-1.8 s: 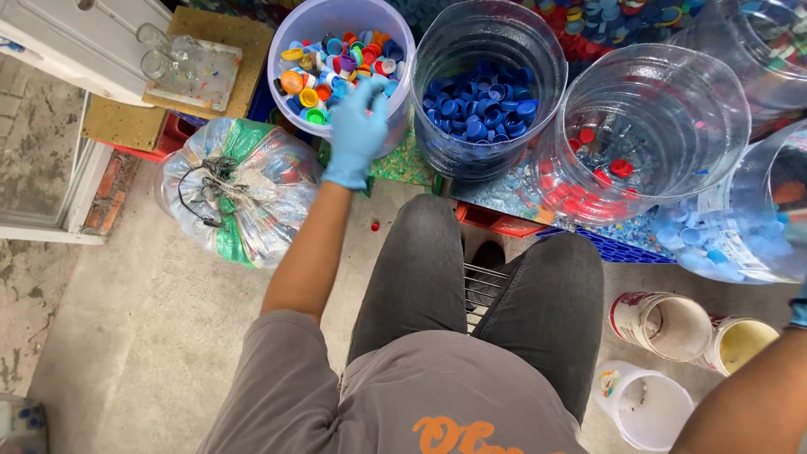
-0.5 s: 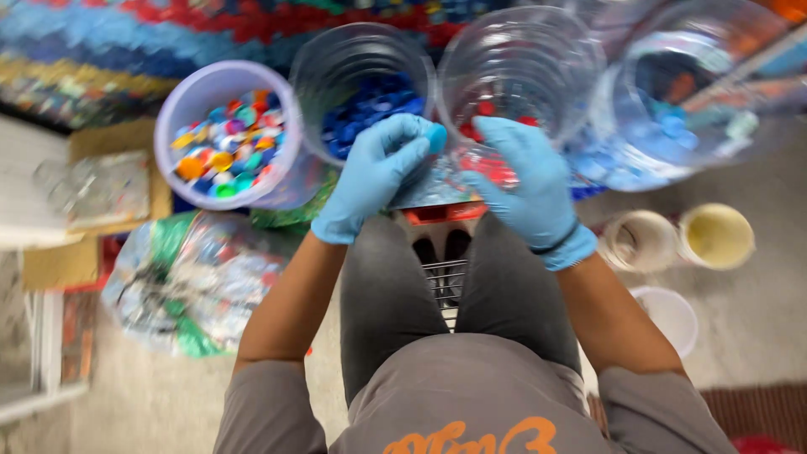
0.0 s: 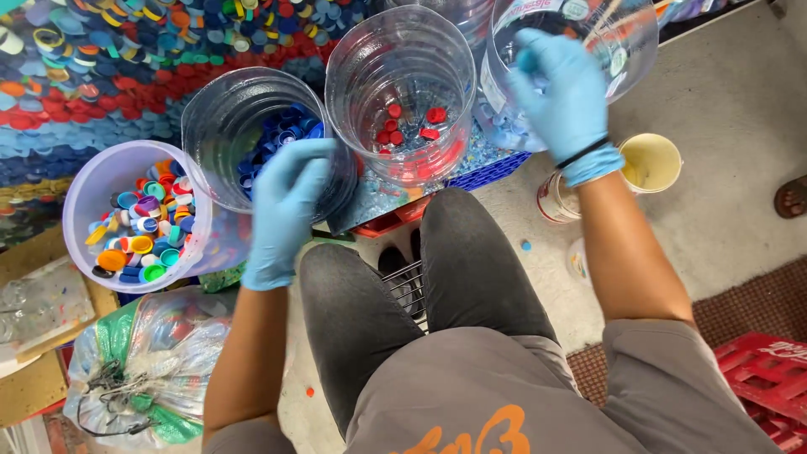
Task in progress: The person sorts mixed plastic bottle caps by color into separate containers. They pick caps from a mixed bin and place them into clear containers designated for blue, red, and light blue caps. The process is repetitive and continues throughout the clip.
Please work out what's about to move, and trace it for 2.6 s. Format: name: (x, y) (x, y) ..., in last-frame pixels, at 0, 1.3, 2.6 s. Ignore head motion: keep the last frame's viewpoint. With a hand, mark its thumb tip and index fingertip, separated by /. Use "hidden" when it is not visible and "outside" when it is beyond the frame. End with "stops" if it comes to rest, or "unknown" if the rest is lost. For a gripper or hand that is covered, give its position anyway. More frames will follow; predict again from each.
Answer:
left hand: (325, 159)/(334, 147) (140, 186)/(144, 185) (166, 241)/(168, 239)
right hand: (517, 70)/(515, 35) (413, 168)/(405, 143) (556, 71)/(575, 39)

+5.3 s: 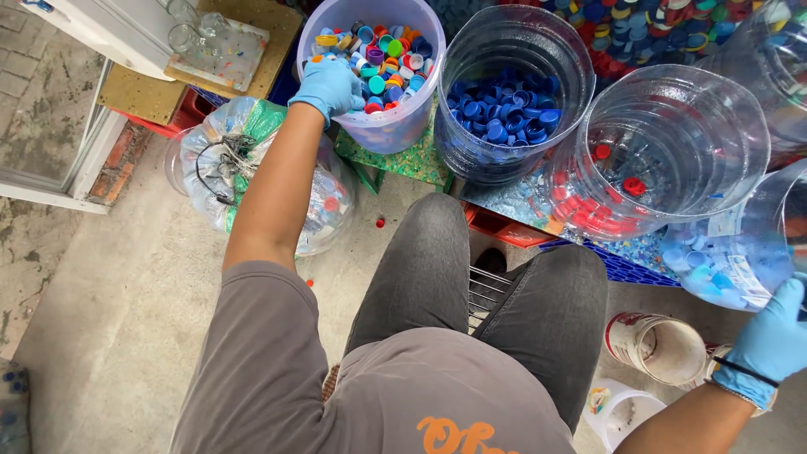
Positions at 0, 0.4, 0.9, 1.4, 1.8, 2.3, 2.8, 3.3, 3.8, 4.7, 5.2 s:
teal bottle cap: hidden hidden (504, 171) (558, 213) outside hidden hidden hidden hidden hidden hidden
left hand: (367, 105)/(358, 102) (375, 73)/(376, 74) (509, 162)/(514, 156) (558, 222)/(566, 207) (383, 102)/(379, 109) (378, 109)/(362, 113) (378, 89)/(386, 83) (395, 98)/(376, 104) (470, 129)/(476, 125) (475, 133)/(485, 123) (373, 89)/(373, 86)
right hand: (795, 280)/(783, 281) (743, 269)/(760, 252) (538, 217)/(567, 178) (548, 215)/(561, 192) outside outside (712, 252)/(719, 236) (654, 242)/(662, 222) (570, 224)/(605, 193) outside (745, 254)/(764, 236)

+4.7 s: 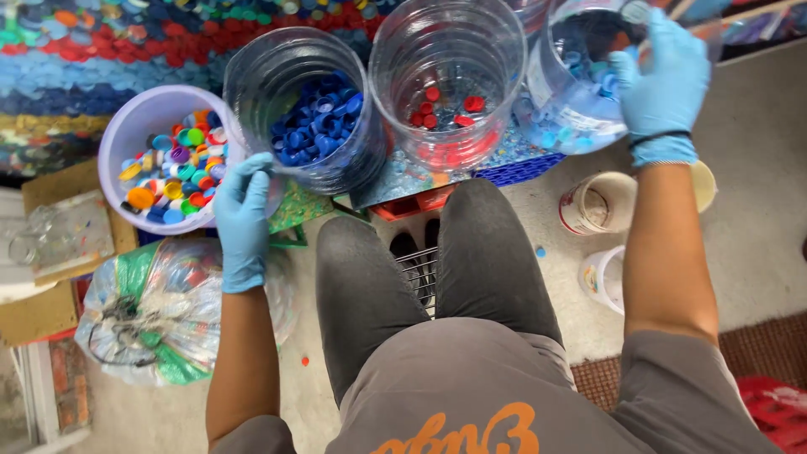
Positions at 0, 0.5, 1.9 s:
left hand: (262, 172)/(267, 157) (190, 182)/(189, 179) (202, 135)/(205, 135)
right hand: (616, 54)/(654, 10) (541, 111)/(540, 89) (419, 164)/(414, 134)

